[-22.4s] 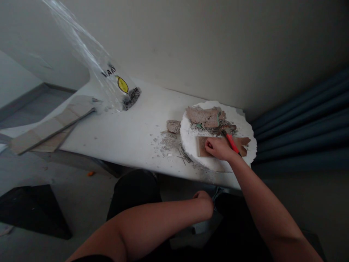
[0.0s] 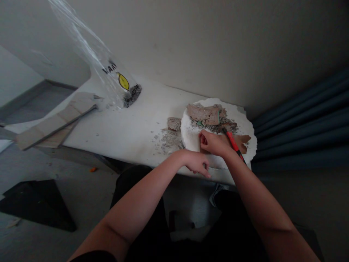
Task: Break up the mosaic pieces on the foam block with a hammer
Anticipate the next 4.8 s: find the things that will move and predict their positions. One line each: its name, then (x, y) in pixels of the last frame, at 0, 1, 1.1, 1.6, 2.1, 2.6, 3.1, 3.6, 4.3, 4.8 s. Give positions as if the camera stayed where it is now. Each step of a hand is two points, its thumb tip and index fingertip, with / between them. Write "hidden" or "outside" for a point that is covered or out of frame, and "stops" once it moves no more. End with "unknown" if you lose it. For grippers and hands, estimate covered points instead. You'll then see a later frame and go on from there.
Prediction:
small metal nail: (202, 139) hidden hidden hidden (204, 142) (203, 141) (203, 141) (204, 140) (206, 137) (187, 152)
left hand: (211, 179)/(207, 176) (202, 154)/(201, 138) (201, 155)/(201, 138) (200, 153)/(201, 137) (200, 153)/(201, 137) (200, 153)/(201, 137) (200, 154)/(201, 138) (200, 155)/(201, 137) (200, 155)/(202, 138) (188, 134)/(191, 127)
right hand: (204, 144)/(200, 141) (202, 145)/(199, 141) (202, 145)/(198, 141) (201, 145)/(199, 142) (203, 147)/(203, 145) (202, 146)/(203, 145) (202, 146)/(201, 145) (202, 143)/(199, 141) (208, 139)/(205, 140) (189, 158)/(189, 157)

